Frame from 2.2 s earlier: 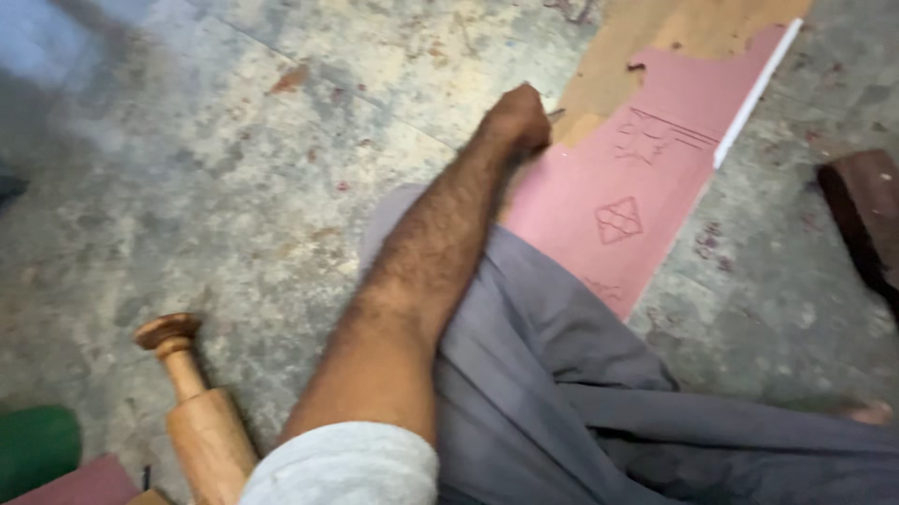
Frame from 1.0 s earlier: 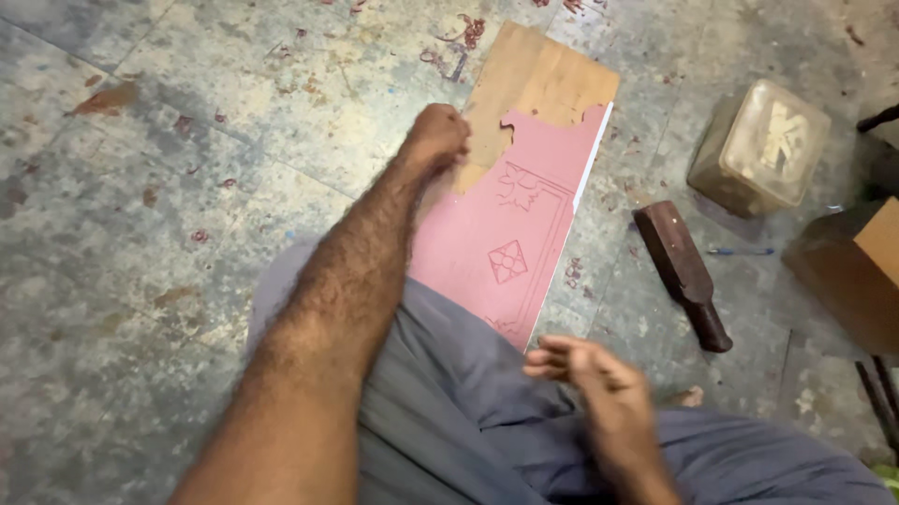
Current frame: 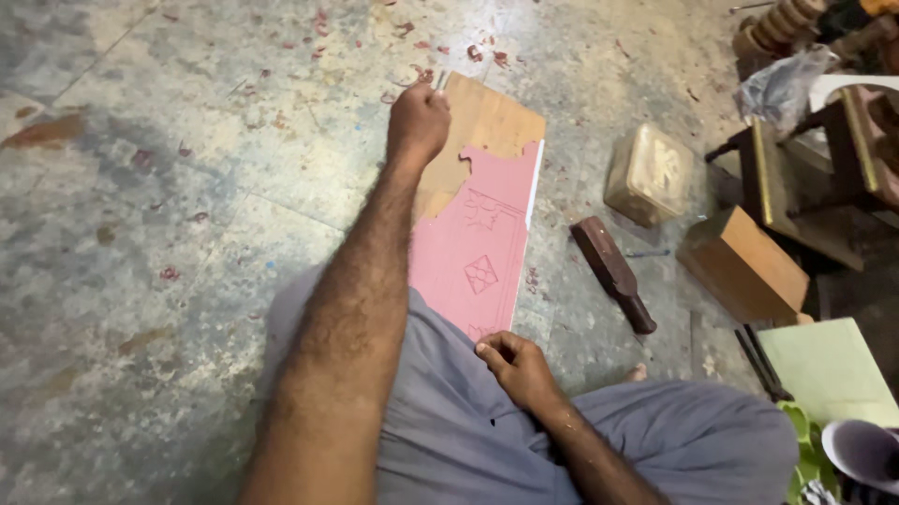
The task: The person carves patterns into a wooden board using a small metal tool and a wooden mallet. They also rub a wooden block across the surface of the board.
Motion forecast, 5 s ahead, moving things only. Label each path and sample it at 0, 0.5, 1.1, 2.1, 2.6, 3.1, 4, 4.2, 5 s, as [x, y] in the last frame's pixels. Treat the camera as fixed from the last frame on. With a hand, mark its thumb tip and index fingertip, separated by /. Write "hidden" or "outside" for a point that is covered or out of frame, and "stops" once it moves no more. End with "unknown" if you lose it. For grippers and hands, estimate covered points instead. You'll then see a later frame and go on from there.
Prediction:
thin metal carving chisel: [440, 86] [440, 83] [447, 120] [466, 164] [478, 200] [495, 215] hidden hidden [494, 263]
dark wooden mallet: [611, 271] [611, 271] [611, 271] [596, 289] [595, 269] [600, 249] [555, 305] stops
left hand: [441, 94]/[439, 106] [445, 87]/[448, 107] [448, 126]/[445, 141] [477, 168]/[470, 157] [481, 204]/[483, 202] [498, 222]/[495, 221] [488, 254]/[511, 249] stops
right hand: [480, 348]/[479, 349] [505, 330]/[505, 334] [557, 321]/[552, 302] [585, 287]/[612, 282] [580, 271]/[607, 268] [580, 271]/[611, 231] [554, 331]/[561, 286] [550, 330]/[557, 287] [556, 324]/[558, 288]

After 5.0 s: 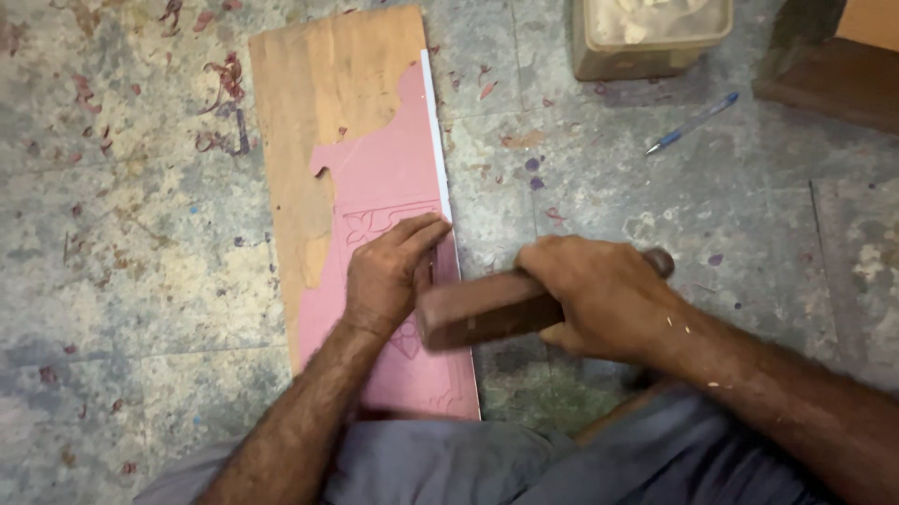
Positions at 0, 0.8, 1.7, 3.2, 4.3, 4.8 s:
thin metal carving chisel: [433, 261] hidden [371, 174] [421, 236] hidden hidden
dark wooden mallet: [527, 300] [532, 282] [472, 131] [505, 305] [525, 261] [536, 238]
left hand: [422, 254]/[442, 227] [424, 241]/[445, 218] [387, 172]/[380, 166] [420, 235]/[434, 209] [421, 231]/[441, 208] [409, 192]/[425, 173]
right hand: [542, 327]/[526, 267] [538, 318]/[535, 256] [483, 167]/[474, 65] [522, 333]/[485, 262] [547, 299]/[534, 239] [540, 280]/[538, 217]

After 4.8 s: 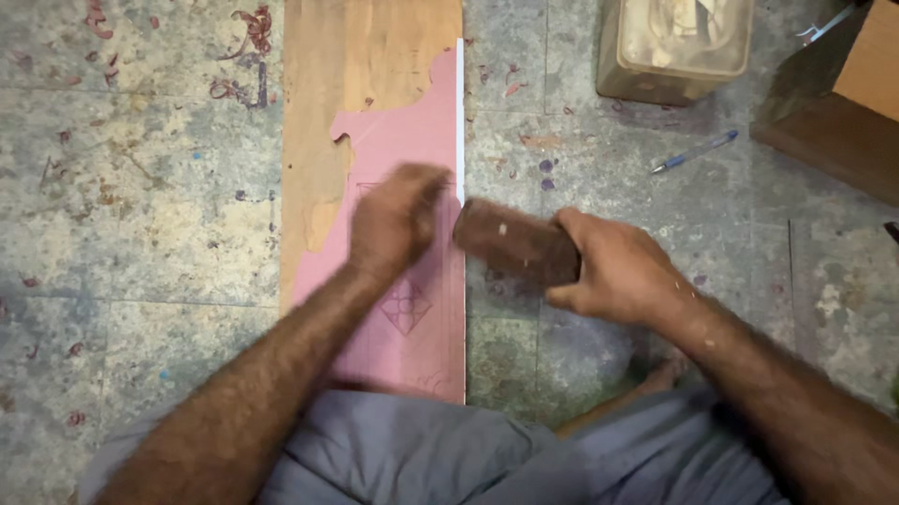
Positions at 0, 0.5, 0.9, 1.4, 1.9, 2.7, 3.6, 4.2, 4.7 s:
thin metal carving chisel: hidden [443, 187] [319, 161] hidden hidden [250, 113] [397, 137] [399, 141] [407, 143]
dark wooden mallet: [555, 255] [585, 191] [601, 185] [597, 185] [599, 184] [593, 180] [548, 77] [542, 96] [547, 106]
left hand: [434, 197]/[452, 182] [422, 217]/[436, 185] [340, 178]/[341, 168] [431, 211]/[441, 228] [201, 124]/[228, 116] [266, 123]/[289, 137] [410, 153]/[407, 141] [403, 155]/[411, 135] [410, 157]/[418, 147]
right hand: [551, 298]/[555, 238] [573, 232]/[601, 190] [582, 228]/[605, 177] [578, 226]/[606, 173] [576, 225]/[603, 172] [576, 221]/[603, 169] [522, 120]/[542, 50] [527, 131]/[543, 79] [509, 130]/[530, 86]

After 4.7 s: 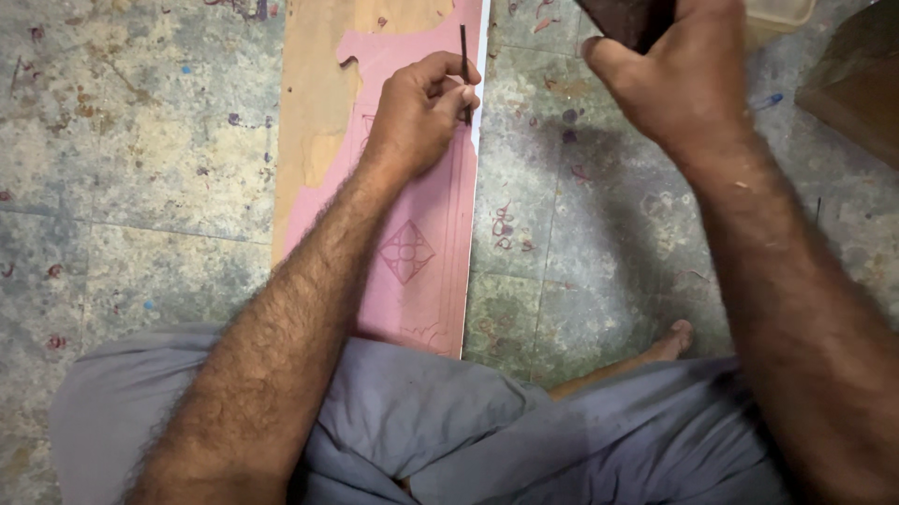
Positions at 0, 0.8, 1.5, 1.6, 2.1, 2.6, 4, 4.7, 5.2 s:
thin metal carving chisel: [465, 74] [479, 65] [483, 63] [480, 64] [482, 69] [484, 68] [481, 80] [484, 88] [482, 92]
dark wooden mallet: [639, 20] [619, 27] [622, 28] [627, 25] [628, 32] [612, 36] [605, 40] stops
left hand: [466, 91]/[476, 81] [474, 83]/[487, 81] [476, 87]/[484, 88] [477, 89]/[486, 89] [477, 95]/[484, 96] [479, 95]/[481, 99] [474, 104]/[479, 109] [476, 112]/[479, 114] [480, 115]/[481, 120]
right hand: [590, 50]/outside [604, 69]/[617, 7] [596, 68]/[619, 29] [586, 52]/[625, 1] [579, 55]/[619, 3] [590, 74]/[623, 17] [608, 81]/[617, 25] [597, 86]/[616, 36] [610, 91]/[613, 21]

